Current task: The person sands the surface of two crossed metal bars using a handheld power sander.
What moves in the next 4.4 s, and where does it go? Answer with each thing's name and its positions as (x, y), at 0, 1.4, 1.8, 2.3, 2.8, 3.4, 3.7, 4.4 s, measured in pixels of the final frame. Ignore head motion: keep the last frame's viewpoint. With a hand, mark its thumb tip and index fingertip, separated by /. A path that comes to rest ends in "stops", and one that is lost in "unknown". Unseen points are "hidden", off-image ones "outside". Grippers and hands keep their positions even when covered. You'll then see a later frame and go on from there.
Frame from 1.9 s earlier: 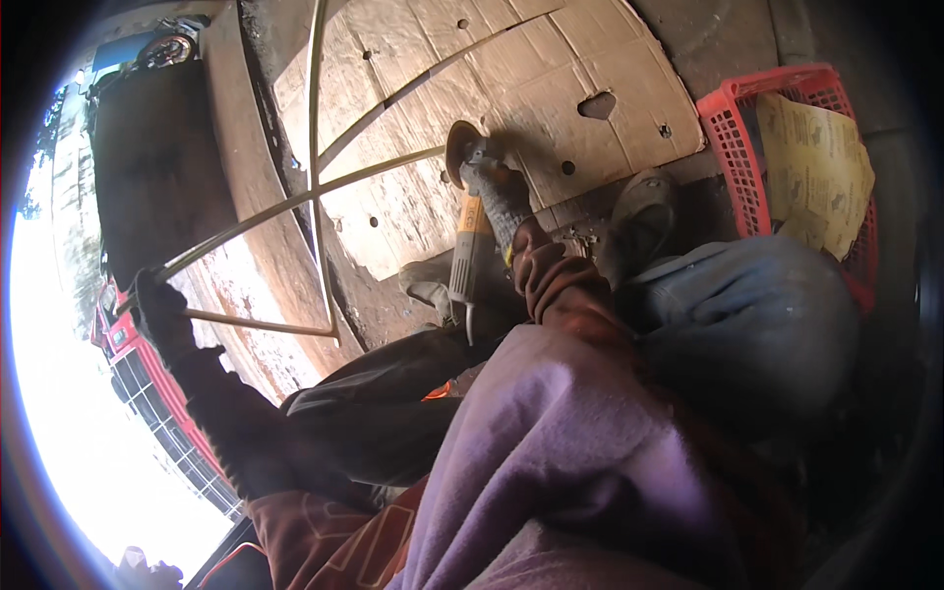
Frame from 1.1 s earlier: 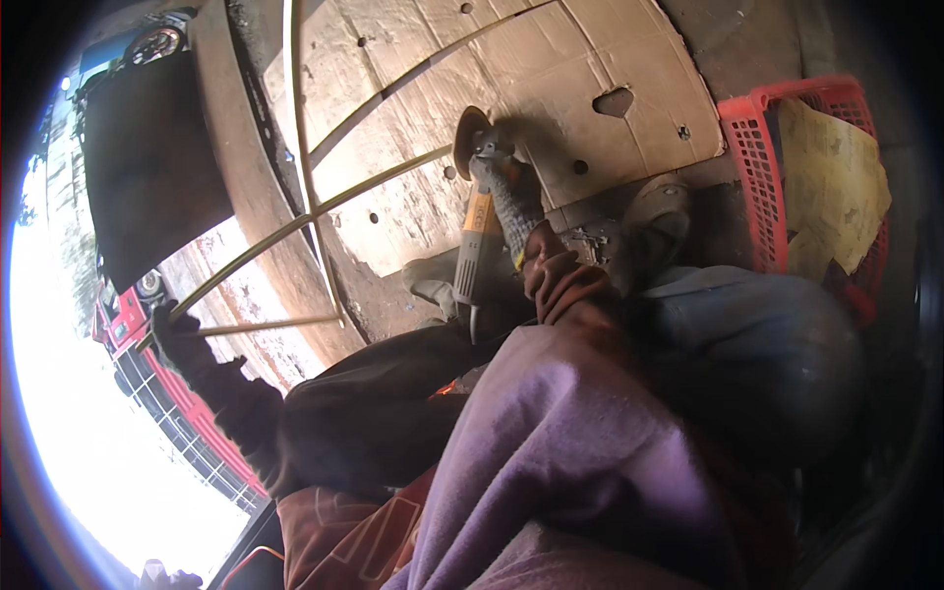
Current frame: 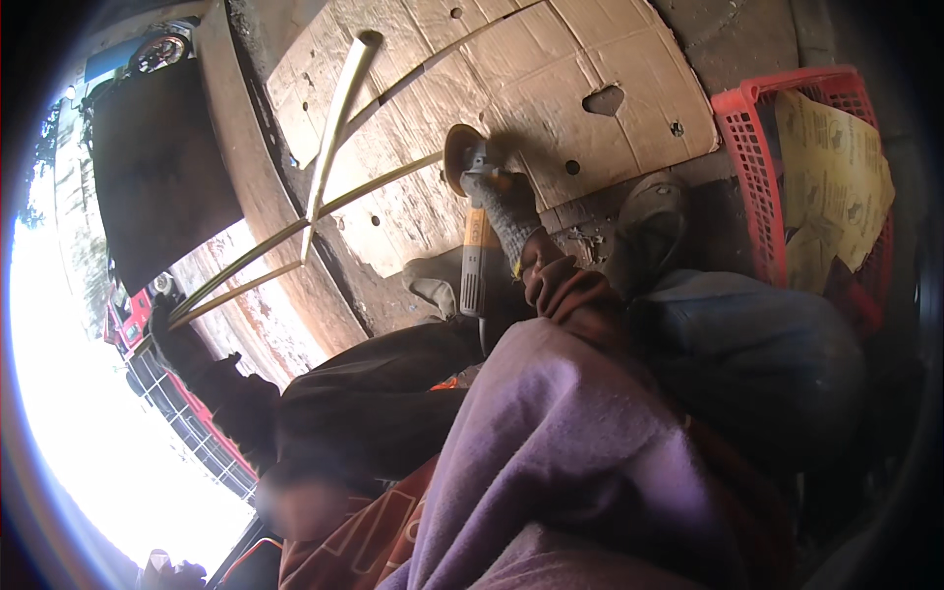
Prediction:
yellow and gray power sander: (476, 227) (492, 231) (464, 234) (421, 261) (431, 247) (471, 233) (472, 235) (409, 272)
crossed brass-colored metal bar frame: (311, 218) (320, 228) (290, 235) (304, 244) (318, 242) (316, 244) (318, 237) (313, 212)
left hand: (156, 310)/(157, 296) (153, 322)/(156, 296) (145, 334)/(145, 318) (162, 375)/(164, 344) (152, 355)/(156, 327) (163, 347)/(165, 318) (162, 349)/(166, 317) (153, 301)/(139, 286)
right hand: (463, 179)/(479, 183) (463, 184)/(477, 186) (445, 201)/(458, 180) (387, 238)/(403, 209) (397, 218)/(421, 187) (449, 189)/(473, 184) (452, 182)/(464, 188) (380, 230)/(400, 212)

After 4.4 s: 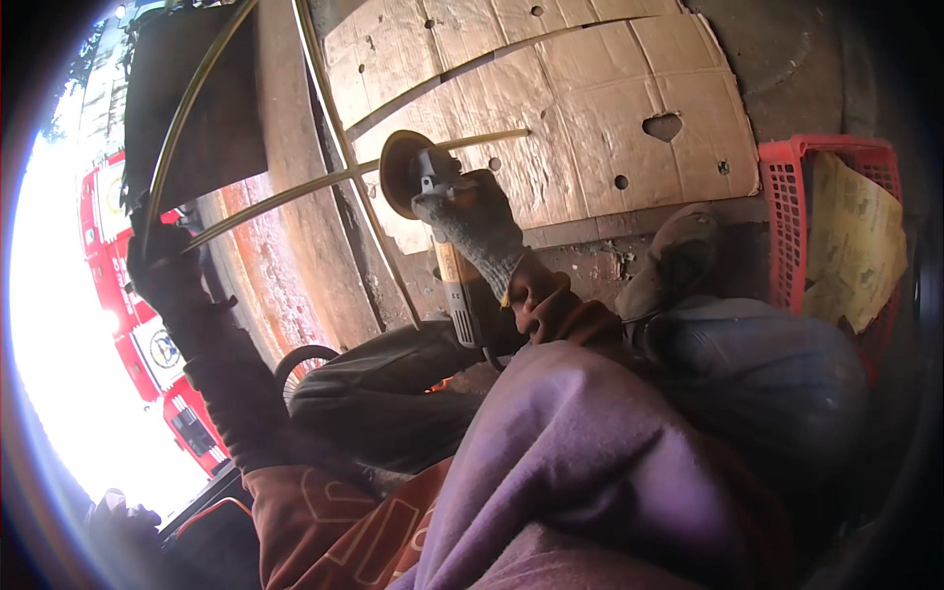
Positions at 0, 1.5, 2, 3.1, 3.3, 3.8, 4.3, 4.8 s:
yellow and gray power sander: (447, 248) (458, 246) (459, 247) (502, 227) (502, 232) (491, 238) (504, 229) (512, 231)
crossed brass-colored metal bar frame: (354, 171) (353, 170) (352, 191) (356, 195) (355, 189) (361, 186) (356, 192) (356, 196)
left hand: (166, 224)/(154, 206) (156, 224)/(160, 214) (158, 270)/(174, 265) (180, 265)/(190, 261) (178, 271)/(188, 259) (183, 267)/(191, 265) (186, 273)/(193, 263) (184, 284)/(192, 273)
right hand: (428, 199)/(449, 187) (439, 198)/(460, 184) (438, 203)/(463, 190) (487, 183)/(496, 191) (483, 185)/(490, 192) (465, 195)/(477, 195) (477, 187)/(490, 192) (503, 184)/(511, 190)

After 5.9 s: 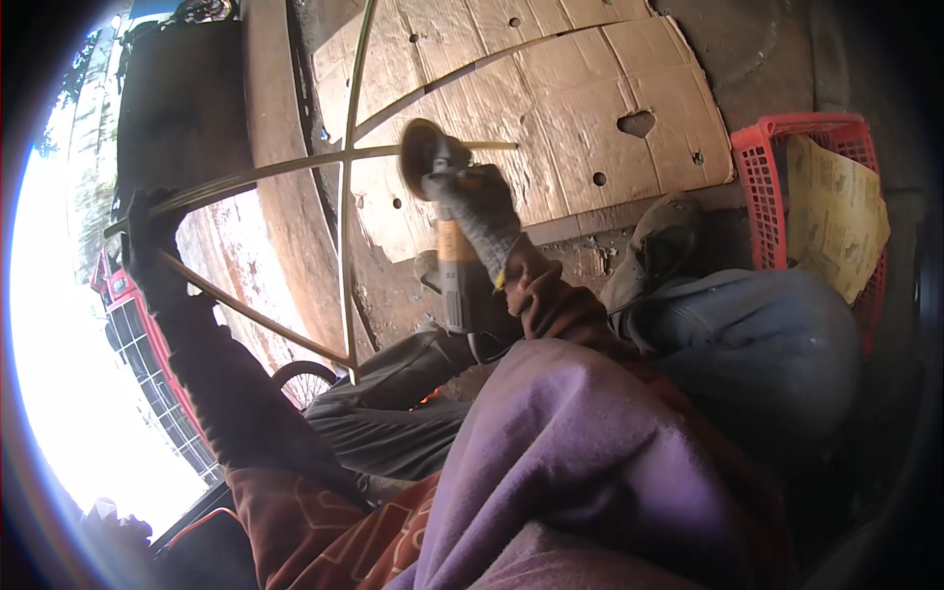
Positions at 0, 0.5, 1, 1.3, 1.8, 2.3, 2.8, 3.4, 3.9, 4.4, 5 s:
yellow and gray power sander: (450, 233) (465, 247) (497, 238) (499, 231) (505, 227) (508, 232) (511, 232) (468, 255) (469, 259) (464, 258) (504, 245)
crossed brass-colored metal bar frame: (348, 155) (344, 192) (342, 208) (343, 210) (340, 209) (347, 214) (348, 215) (346, 219) (354, 201) (357, 188) (345, 204)
left hand: (136, 218)/(148, 199) (166, 255)/(172, 270) (172, 275)/(181, 293) (177, 278)/(184, 289) (184, 271)/(192, 289) (182, 283)/(188, 276) (181, 289)/(182, 268) (167, 289)/(173, 264) (134, 274)/(147, 228) (125, 255)/(142, 219) (157, 261)/(172, 262)
right hand: (432, 182)/(448, 181) (449, 198)/(467, 190) (491, 188)/(495, 190) (496, 183)/(500, 191) (491, 180)/(494, 195) (485, 191)/(496, 199) (490, 187)/(498, 185) (455, 212)/(472, 204) (449, 216)/(472, 204) (451, 209)/(467, 202) (488, 196)/(508, 194)

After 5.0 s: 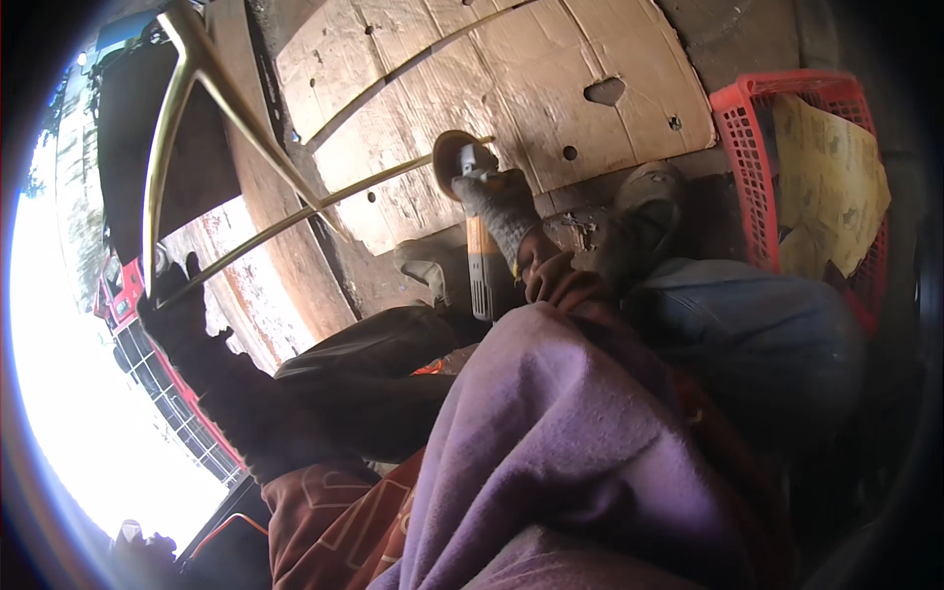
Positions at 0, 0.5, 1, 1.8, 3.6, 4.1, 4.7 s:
yellow and gray power sander: (476, 230) (459, 237) (499, 218) (589, 69) (610, 123) (603, 140) (572, 141)
crossed brass-colored metal bar frame: (319, 205) (318, 194) (334, 186) (313, 166) (488, 87) (505, 83) (391, 120)
left hand: (147, 289)/(161, 287) (142, 297)/(151, 263) (133, 344)/(133, 307) (199, 374)/(180, 323) (422, 208)/(421, 213) (451, 233)/(452, 226) (382, 245)/(373, 228)
right hand: (453, 183)/(477, 177) (432, 196)/(442, 194) (501, 162)/(495, 166) outside (516, 106)/outside (519, 107)/outside (506, 62)/outside

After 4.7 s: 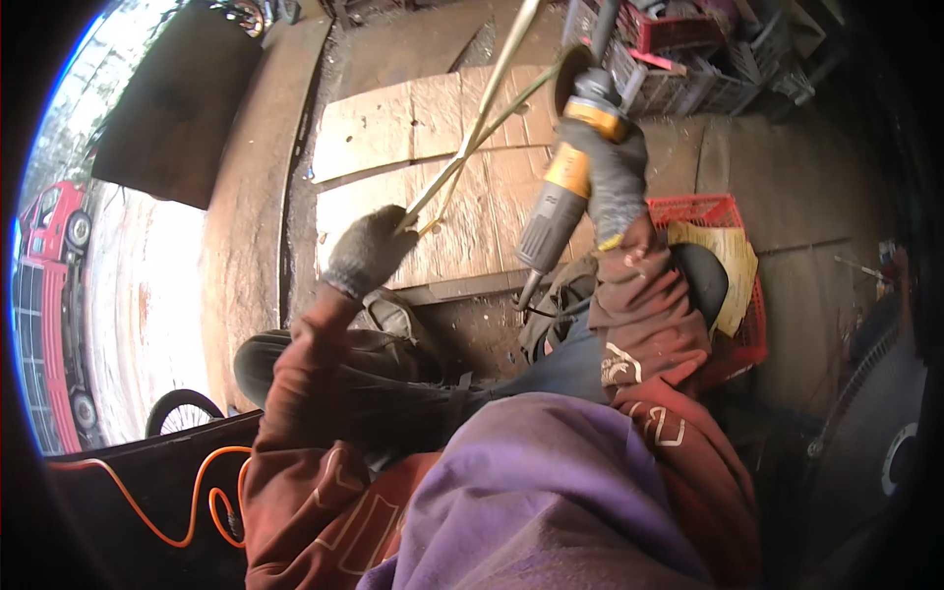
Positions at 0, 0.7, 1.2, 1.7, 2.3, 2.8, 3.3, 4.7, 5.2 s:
yellow and gray power sander: (572, 167) (578, 189) (572, 198) (567, 207) (558, 219) (562, 215) (521, 251) (461, 267) (447, 286)
crossed brass-colored metal bar frame: (463, 155) (415, 120) (387, 134) (336, 107) (390, 164) (400, 174) (408, 159) (390, 171) (392, 165)
left hand: (408, 233)/(403, 223) (367, 175)/(353, 175) (364, 178)/(357, 179) (292, 141)/(287, 140) (262, 146)/(266, 135) (225, 95)/(231, 89) (267, 36)/(270, 36) (218, 105)/(219, 96) (225, 108)/(225, 89)
right hand: (568, 123)/(589, 110) (578, 156)/(574, 148) (574, 163)/(565, 152) (543, 188)/(557, 158) (535, 186)/(557, 162) (541, 200)/(554, 172) (495, 227)/(512, 205) (438, 243)/(458, 231) (421, 268)/(446, 246)

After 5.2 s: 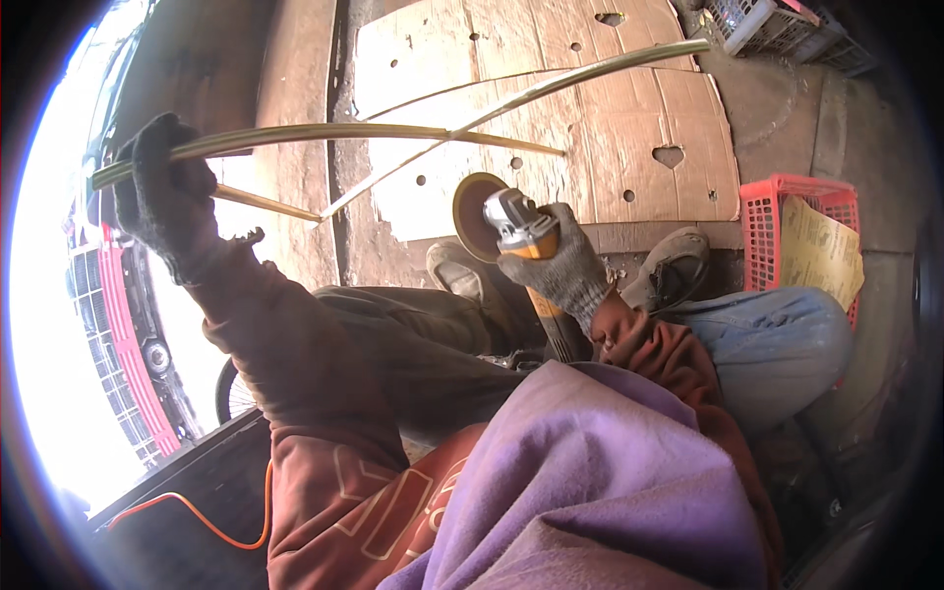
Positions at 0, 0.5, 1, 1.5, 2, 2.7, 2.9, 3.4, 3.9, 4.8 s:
yellow and gray power sander: (534, 276) (560, 244) (549, 239) (546, 237) (546, 241) (533, 250) (542, 247) (540, 245) (529, 251) (548, 233)
crossed brass-colored metal bar frame: (450, 134) (432, 144) (436, 151) (436, 152) (435, 152) (446, 149) (439, 154) (440, 159) (425, 160) (461, 122)
left hand: (177, 133)/(161, 117) (149, 144)/(153, 143) (158, 158)/(166, 166) (159, 136)/(162, 145) (106, 172)/(135, 111) (100, 143)/(142, 87) (105, 149)/(143, 107) (119, 172)/(146, 166) (159, 182)/(165, 157) (184, 50)/(202, 33)
right hand: (501, 257)/(532, 217) (534, 215)/(560, 196) (528, 198)/(539, 179) (515, 210)/(543, 182) (511, 210)/(541, 179) (501, 223)/(523, 193) (511, 215)/(530, 184) (512, 212)/(531, 180) (503, 216)/(532, 191) (522, 191)/(550, 179)

